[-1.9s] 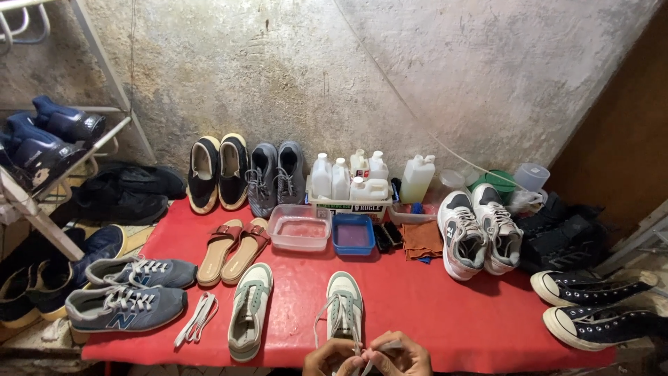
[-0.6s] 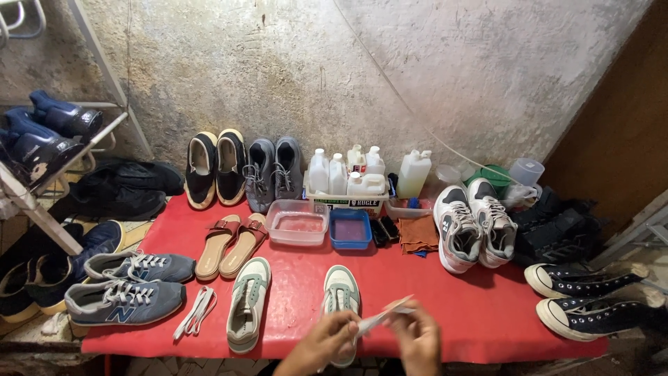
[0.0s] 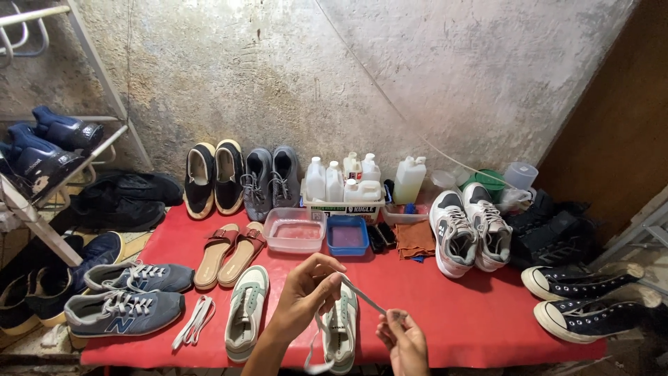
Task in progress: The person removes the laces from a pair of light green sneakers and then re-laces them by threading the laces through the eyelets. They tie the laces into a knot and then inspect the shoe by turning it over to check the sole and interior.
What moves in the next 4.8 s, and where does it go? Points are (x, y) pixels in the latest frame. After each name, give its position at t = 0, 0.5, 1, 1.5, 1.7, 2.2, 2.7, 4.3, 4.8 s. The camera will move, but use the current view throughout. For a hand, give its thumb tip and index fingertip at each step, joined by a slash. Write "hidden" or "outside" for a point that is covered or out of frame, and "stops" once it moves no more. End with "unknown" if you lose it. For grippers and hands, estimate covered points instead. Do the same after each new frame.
white shoelace: (360, 296) (362, 298) (350, 335) (341, 342) (344, 329) (357, 344) (343, 349) (226, 303) (215, 312)
left hand: (338, 276)/(344, 274) (365, 297)/(368, 290) (365, 308)/(366, 307) (330, 301)/(332, 297) (307, 302)/(306, 298) (355, 350)/(360, 329) (338, 339)/(344, 347) (231, 305)/(226, 312) (218, 317)/(206, 313)
right hand: (390, 316)/(390, 314) (378, 321)/(376, 302) (328, 361)/(327, 362) (343, 360)/(333, 367) (370, 344)/(362, 362) (364, 336)/(367, 361) (352, 334)/(338, 341) unknown

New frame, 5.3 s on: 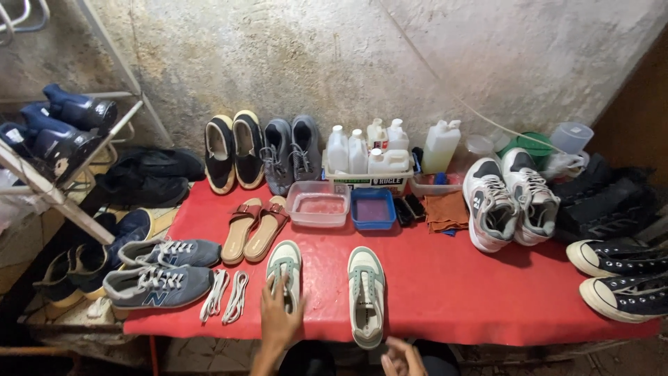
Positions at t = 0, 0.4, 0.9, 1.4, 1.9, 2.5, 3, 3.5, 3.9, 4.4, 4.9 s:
light green and white sneaker: (284, 278) (285, 279) (282, 278) (296, 283) (363, 314) (369, 321) (377, 335) (376, 334) (380, 324) (386, 319) (355, 330)
light green and white sneaker: (366, 296) (368, 292) (465, 284) (490, 287) stops
left hand: (309, 293)/(286, 268) (304, 301)/(275, 273) (300, 303)/(277, 277) (297, 307)/(274, 292) (331, 323)/(320, 296) (310, 306)/(330, 293) (349, 362)/(324, 286) (350, 336)/(328, 301) (338, 333)/(324, 304) (344, 332)/(311, 292) (369, 357)/(327, 343)
right hand: (384, 356)/(388, 340) (351, 338)/(368, 335) (480, 317)/(487, 307) (493, 314)/(503, 300) (405, 317)/(414, 283) (418, 304)/(428, 313) (438, 312)/(444, 315) (446, 317)/(440, 337) (438, 337)/(448, 308) (454, 330)/(457, 300) (393, 332)/(390, 310)

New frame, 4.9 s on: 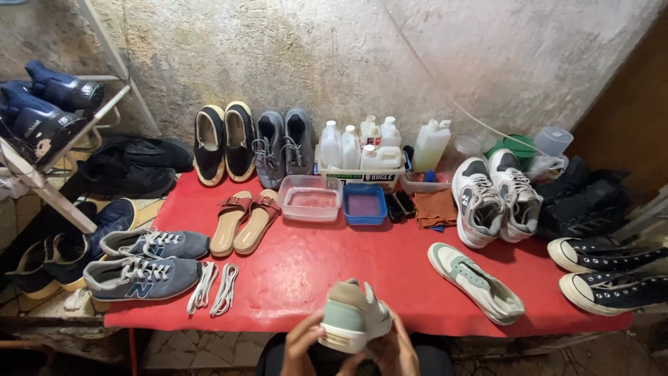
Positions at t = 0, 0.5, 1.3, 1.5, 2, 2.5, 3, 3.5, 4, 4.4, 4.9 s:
light green and white sneaker: (355, 316) (363, 322) (357, 308) (355, 308) (369, 310) (377, 298) (367, 299) (365, 295) (367, 297) stops
left hand: (364, 346)/(324, 331) (368, 355)/(334, 339) (340, 330)/(324, 332) (338, 329)/(318, 328) (328, 327)/(298, 288) (333, 311)/(310, 284) (335, 326)/(315, 284) (367, 327)/(351, 332) (364, 302)/(362, 281) (359, 305)/(362, 300) (362, 304)/(365, 281)
right hand: (384, 325)/(381, 304) (385, 327)/(376, 297) (404, 342)/(407, 319) (400, 341)/(404, 321) (419, 343)/(443, 316) (416, 327)/(464, 293) (408, 322)/(414, 283) (381, 270)/(368, 257) (375, 297)/(370, 282) (375, 305)/(373, 297) (375, 278)/(375, 281)

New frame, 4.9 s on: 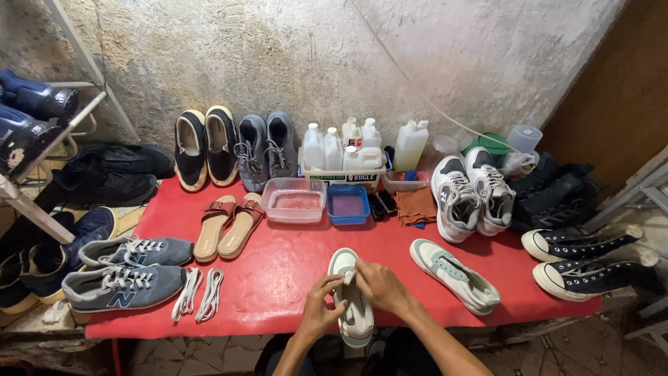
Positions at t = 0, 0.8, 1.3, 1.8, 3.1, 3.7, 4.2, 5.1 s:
left hand: (346, 300)/(348, 277) (348, 305)/(343, 282) (341, 305)/(342, 284) (341, 305)/(343, 283) (343, 305)/(342, 282) (349, 315)/(361, 307) stops
right hand: (357, 274)/(358, 277) (352, 305)/(357, 308) (350, 311)/(349, 305) (349, 312)/(348, 301) (352, 291)/(353, 289) (357, 287)/(352, 288) stops

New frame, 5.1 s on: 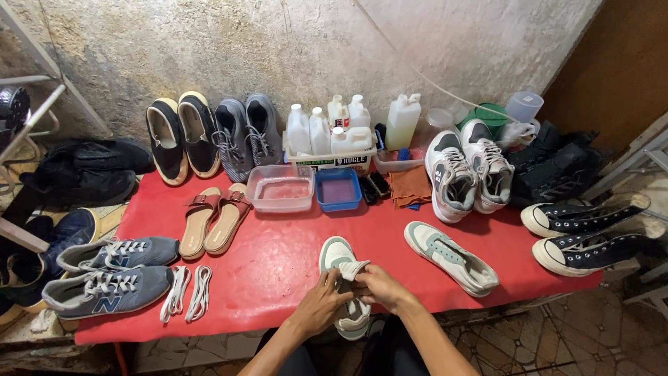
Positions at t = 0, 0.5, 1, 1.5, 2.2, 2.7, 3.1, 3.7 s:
left hand: (342, 303)/(352, 296) (331, 308)/(345, 301) (347, 298)/(354, 292) (342, 302)/(350, 294) (343, 300)/(333, 304) (337, 305)/(340, 301) (329, 292)/(327, 296) (338, 296)/(337, 291)
right hand: (355, 277)/(347, 276) (350, 289)/(349, 280) (360, 292)/(374, 282) (361, 289)/(363, 299) (360, 298)/(365, 289) (369, 304)/(361, 297) (354, 297)/(345, 285) (347, 311)/(348, 290)

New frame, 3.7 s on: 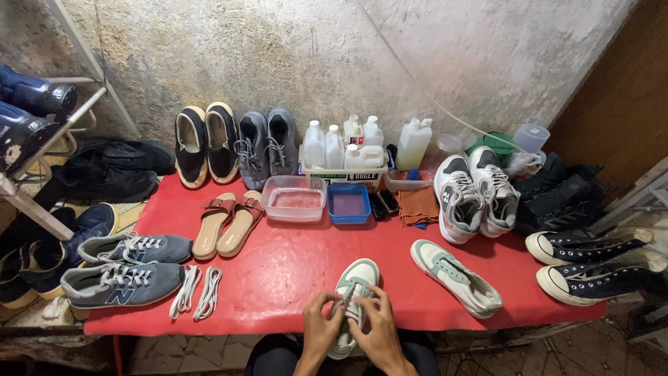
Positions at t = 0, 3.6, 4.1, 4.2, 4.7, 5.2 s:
light green and white sneaker: (353, 305) (325, 279) (324, 278) (323, 278) (325, 275) (334, 285)
left hand: (343, 305)/(342, 300) (310, 279)/(312, 281) (309, 279)/(311, 279) (309, 280)/(311, 279) (349, 311)/(325, 295) (309, 299)/(298, 287)

